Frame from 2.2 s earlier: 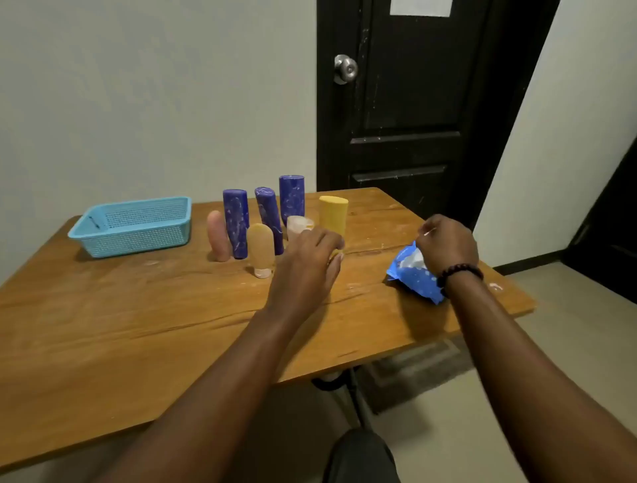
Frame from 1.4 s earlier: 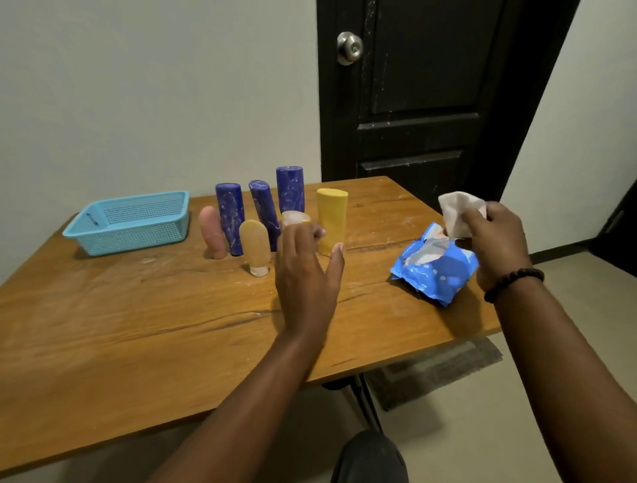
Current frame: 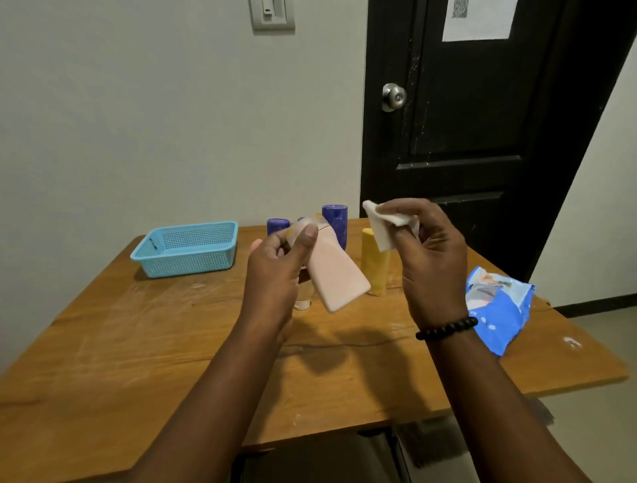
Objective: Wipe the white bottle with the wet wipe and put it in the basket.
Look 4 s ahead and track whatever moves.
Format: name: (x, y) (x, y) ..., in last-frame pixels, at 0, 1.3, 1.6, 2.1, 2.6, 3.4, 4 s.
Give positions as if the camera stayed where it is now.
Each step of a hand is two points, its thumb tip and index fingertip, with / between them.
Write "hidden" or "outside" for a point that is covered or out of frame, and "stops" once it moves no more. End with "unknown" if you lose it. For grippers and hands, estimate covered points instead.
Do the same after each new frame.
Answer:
white wet wipe: (386, 223) (322, 268) (296, 278) (320, 246) (310, 214) (310, 243) (302, 258)
white bottle with yellow-rimmed cap: (328, 265) (307, 265) (287, 255) (297, 240) (289, 251) (273, 241) (266, 245)
left hand: (312, 225)/(310, 230) (295, 224)/(285, 231) (275, 219)/(258, 223) (293, 239)/(298, 221) (275, 241)/(295, 230) (255, 229)/(267, 223) (247, 226)/(255, 231)
right hand: (390, 223)/(388, 204) (329, 287)/(322, 264) (305, 294)/(296, 268) (307, 278)/(323, 235) (322, 224)/(313, 201) (324, 261)/(315, 233) (303, 269)/(303, 240)

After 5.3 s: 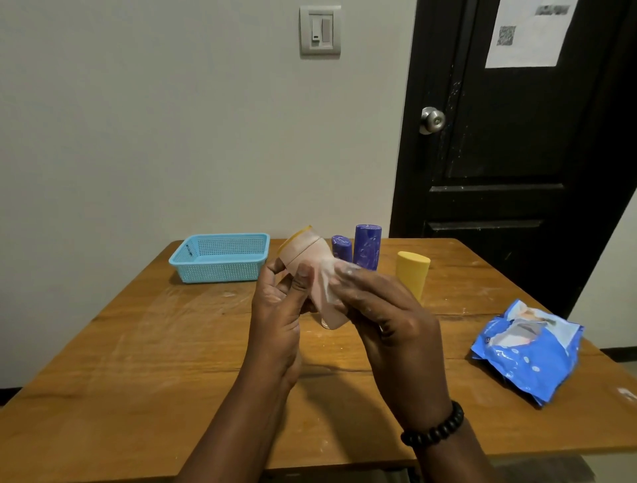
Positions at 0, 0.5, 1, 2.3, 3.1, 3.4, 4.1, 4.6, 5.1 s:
white wet wipe: (333, 279) (349, 274) (341, 297) (342, 270) (335, 282) (337, 291) (335, 287) (332, 304) (336, 326)
white bottle with yellow-rimmed cap: (317, 274) (335, 283) (312, 282) (329, 292) (298, 284) (298, 285) (290, 277) (281, 279) (299, 286)
left hand: (311, 271)/(301, 252) (334, 279)/(345, 263) (305, 274)/(319, 261) (340, 310)/(323, 259) (281, 272)/(298, 262) (279, 274)/(299, 265) (273, 267)/(285, 258) (262, 270)/(260, 257) (304, 297)/(262, 255)
right hand: (345, 307)/(338, 277) (356, 283)/(355, 253) (343, 313)/(336, 294) (358, 278)/(348, 249) (342, 296)/(342, 276) (341, 305)/(339, 288) (339, 300)/(339, 280) (332, 307)/(334, 270) (327, 319)/(339, 291)

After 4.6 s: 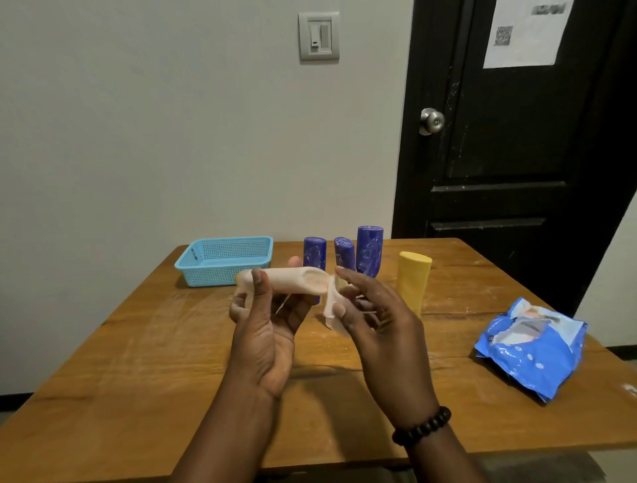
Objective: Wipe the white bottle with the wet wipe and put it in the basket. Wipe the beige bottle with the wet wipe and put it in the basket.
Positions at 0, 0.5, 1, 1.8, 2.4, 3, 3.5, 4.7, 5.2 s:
white wet wipe: (335, 304) (339, 326) (308, 329) (232, 313) (238, 309) (246, 305) (251, 284) (376, 294) (335, 282)
white bottle with yellow-rimmed cap: (285, 281) (302, 287) (268, 284) (241, 228) (254, 241) stops
beige bottle with white cap: (330, 323) (330, 323) (330, 323) (330, 323) (330, 323) (330, 323) (330, 323) (316, 281) (305, 284)
left hand: (267, 272)/(264, 259) (308, 298)/(266, 257) (286, 291)/(246, 254) (245, 228)/(232, 210) (256, 243)/(248, 227) (256, 245)/(245, 227) (217, 234)/(209, 232) (317, 288)/(312, 278) (311, 298)/(325, 293)
right hand: (335, 307)/(336, 271) (331, 319)/(341, 292) (304, 317)/(308, 300) (237, 308)/(231, 302) (239, 306)/(240, 300) (245, 301)/(246, 293) (251, 280)/(249, 272) (383, 297)/(387, 282) (338, 286)/(337, 271)

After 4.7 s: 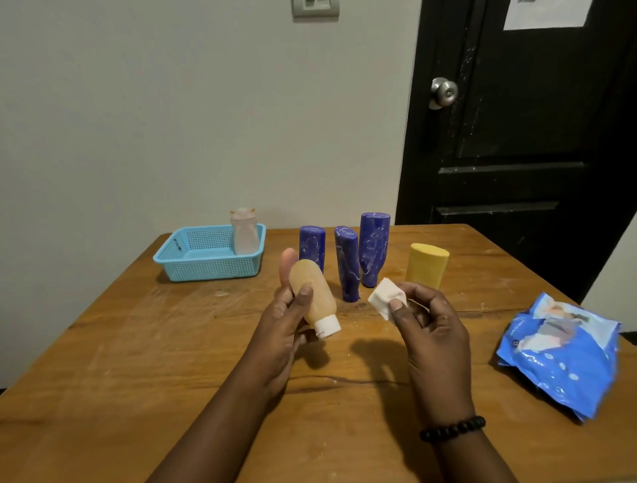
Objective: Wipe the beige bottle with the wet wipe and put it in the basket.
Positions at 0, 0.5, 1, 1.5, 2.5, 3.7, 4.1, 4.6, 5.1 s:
white wet wipe: (386, 298) (337, 282) (319, 257) (326, 293) (330, 307) (311, 284) (304, 306) (312, 255) (327, 268)
beige bottle with white cap: (315, 297) (321, 301) (311, 294) (313, 296) (313, 293) (320, 299) (306, 287) (314, 293) (315, 293)
left hand: (314, 290)/(309, 274) (308, 300)/(324, 293) (295, 289)/(318, 275) (304, 292)/(328, 287) (302, 292)/(329, 286) (306, 300)/(328, 290) (292, 292)/(316, 286) (296, 292)/(316, 281) (304, 296)/(317, 285)
right hand: (395, 301)/(400, 283) (340, 286)/(339, 268) (331, 258)/(327, 242) (332, 304)/(327, 288) (335, 324)/(332, 305) (314, 294)/(313, 284) (304, 318)/(301, 308) (318, 258)/(318, 247) (326, 269)/(325, 259)

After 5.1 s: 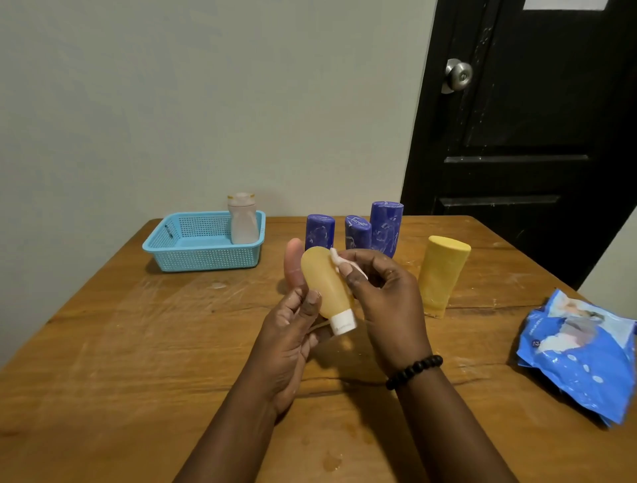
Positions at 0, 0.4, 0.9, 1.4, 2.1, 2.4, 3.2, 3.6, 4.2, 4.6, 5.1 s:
white wet wipe: (343, 262) (329, 266) (323, 292) (326, 288) (334, 279) (322, 244) (305, 275) (317, 253) (312, 290) (317, 269) (321, 304)
beige bottle with white cap: (327, 289) (321, 290) (308, 291) (310, 290) (315, 288) (323, 289) (314, 288) (322, 291) (303, 297) (317, 304) (298, 293)
left hand: (317, 292)/(329, 280) (320, 294)/(322, 274) (305, 291)/(314, 274) (299, 291)/(296, 273) (303, 288)/(325, 276) (305, 293)/(335, 283) (298, 286)/(322, 277) (306, 287)/(331, 276) (295, 286)/(318, 283) (307, 291)/(325, 282) (293, 283)/(310, 286)
right hand: (343, 263)/(341, 251) (328, 265)/(323, 251) (333, 297)/(327, 284) (331, 294)/(327, 278) (340, 278)/(334, 259) (332, 246)/(326, 230) (307, 296)/(307, 278) (324, 260)/(321, 247) (319, 301)/(314, 284) (324, 277)/(320, 262) (326, 317)/(321, 299)

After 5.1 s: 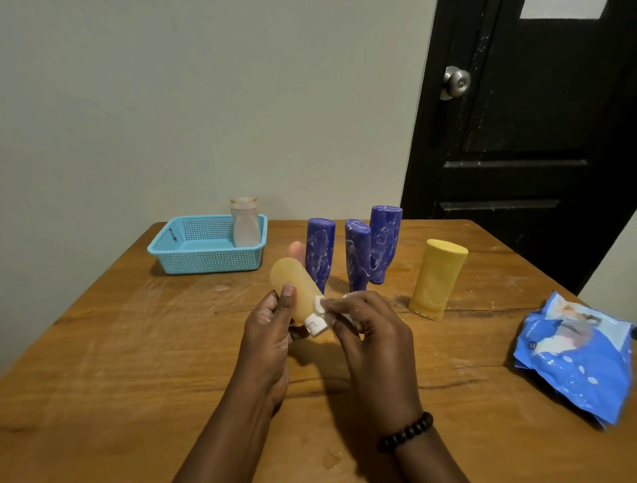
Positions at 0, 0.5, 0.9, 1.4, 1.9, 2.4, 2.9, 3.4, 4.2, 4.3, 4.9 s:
white wet wipe: (321, 305) (324, 277) (341, 268) (347, 297) (354, 286) (364, 287) (367, 283) (348, 284) (347, 284) (360, 270) (336, 290)
beige bottle with white cap: (299, 295) (335, 316) (331, 309) (321, 299) (337, 296) (305, 293) (300, 292) (301, 293) (298, 289) (300, 290) (292, 286)
left hand: (294, 285)/(310, 288) (341, 306)/(347, 296) (334, 296)/(336, 287) (321, 292)/(326, 280) (340, 307)/(335, 273) (308, 297)/(281, 273) (296, 290)/(286, 278) (309, 285)/(295, 280) (294, 286)/(287, 276) (291, 287)/(287, 276) (283, 278)/(281, 274)
right hand: (327, 318)/(321, 300) (331, 293)/(326, 274) (346, 277)/(345, 263) (343, 305)/(342, 289) (357, 289)/(353, 274) (374, 290)/(366, 271) (372, 288)/(378, 269) (341, 287)/(341, 268) (354, 278)/(347, 262) (372, 263)/(368, 249) (343, 288)/(336, 270)

